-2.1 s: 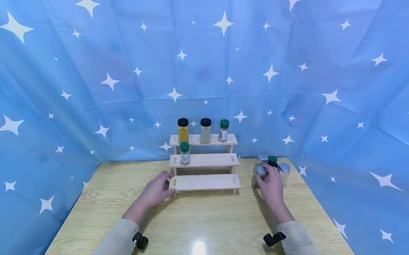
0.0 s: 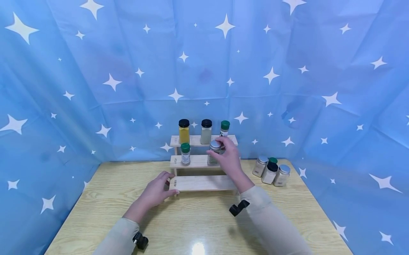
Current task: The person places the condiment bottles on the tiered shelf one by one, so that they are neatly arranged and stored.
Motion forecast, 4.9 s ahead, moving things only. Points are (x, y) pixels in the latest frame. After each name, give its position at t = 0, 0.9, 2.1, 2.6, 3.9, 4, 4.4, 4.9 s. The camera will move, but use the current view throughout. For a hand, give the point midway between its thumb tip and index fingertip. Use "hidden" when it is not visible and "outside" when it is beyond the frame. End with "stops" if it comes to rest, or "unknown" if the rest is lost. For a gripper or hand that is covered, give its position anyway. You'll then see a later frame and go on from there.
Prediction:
silver-lidded jar of pale seasoning: (282, 176) (282, 176) (282, 176) (282, 176) (283, 176) (284, 177) (288, 175) (277, 168)
right hand: (216, 146) (210, 146) (254, 158) (280, 164) (288, 170) (289, 171) (293, 169) (282, 162)

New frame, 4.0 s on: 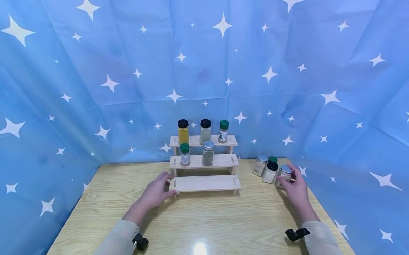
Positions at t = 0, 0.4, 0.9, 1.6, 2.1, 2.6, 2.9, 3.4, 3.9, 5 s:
silver-lidded jar of pale seasoning: (284, 176) (288, 175) (277, 167) (246, 159) (234, 153) (226, 153) stops
right hand: (289, 170) (293, 168) (282, 161) (251, 152) (237, 146) (228, 146) (227, 147) (227, 148) (242, 153) (278, 167)

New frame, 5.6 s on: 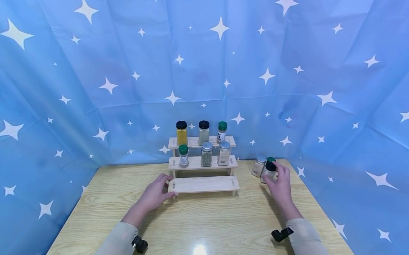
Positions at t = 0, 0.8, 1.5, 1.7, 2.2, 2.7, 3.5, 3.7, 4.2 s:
black-lidded jar of white seasoning: (268, 173) (269, 173) (260, 171) (251, 174) (228, 177) (205, 178) (186, 176) (183, 177) (182, 178)
right hand: (273, 168) (274, 169) (264, 168) (254, 170) (231, 174) (208, 174) (187, 174) (185, 174) (183, 175)

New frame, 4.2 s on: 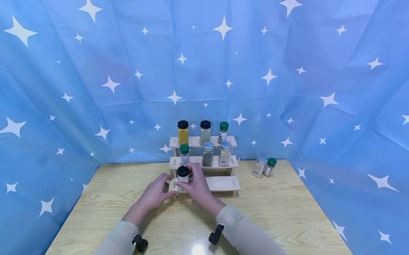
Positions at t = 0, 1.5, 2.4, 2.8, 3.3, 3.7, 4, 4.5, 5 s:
small green-capped spice bottle: (270, 167) (270, 167) (270, 167) (270, 167) (271, 169) (269, 172) (258, 172) (239, 175) (221, 177)
right hand: (184, 175) (254, 173) (278, 161) (277, 161) (278, 164) (275, 167) (264, 166) (244, 169) (226, 172)

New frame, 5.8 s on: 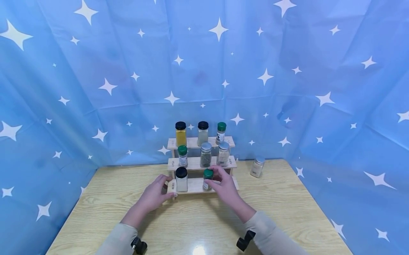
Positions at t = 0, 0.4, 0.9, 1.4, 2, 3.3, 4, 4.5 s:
silver-lidded jar of beige powder: (257, 167) (257, 167) (257, 167) (257, 167) (257, 167) (255, 166) (242, 172) (228, 177)
right hand: (211, 175) (212, 174) (222, 174) (251, 165) (267, 161) (260, 161) (245, 168) (231, 172)

